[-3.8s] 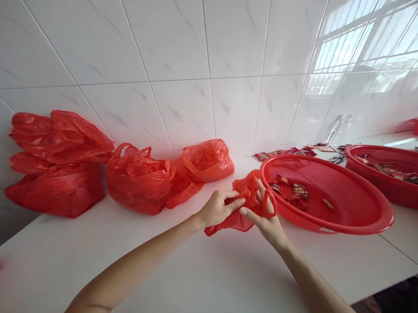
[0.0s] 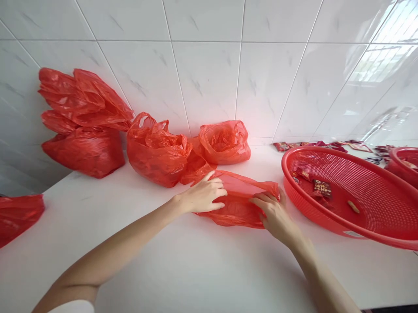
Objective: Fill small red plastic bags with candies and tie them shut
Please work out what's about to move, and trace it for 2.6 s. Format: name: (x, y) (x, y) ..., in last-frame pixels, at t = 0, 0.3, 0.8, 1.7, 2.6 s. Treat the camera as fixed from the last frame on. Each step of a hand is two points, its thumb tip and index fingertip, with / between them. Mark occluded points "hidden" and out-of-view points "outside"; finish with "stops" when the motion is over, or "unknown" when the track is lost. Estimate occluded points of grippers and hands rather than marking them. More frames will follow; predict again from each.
left hand: (224, 205)/(224, 203) (216, 213)/(218, 201) (215, 217)/(220, 202) (233, 203)/(233, 201) (224, 202)/(225, 192)
right hand: (268, 211)/(250, 206) (271, 214)/(261, 209) (253, 211)/(244, 200) (256, 213)/(257, 198) (252, 211)/(252, 195)

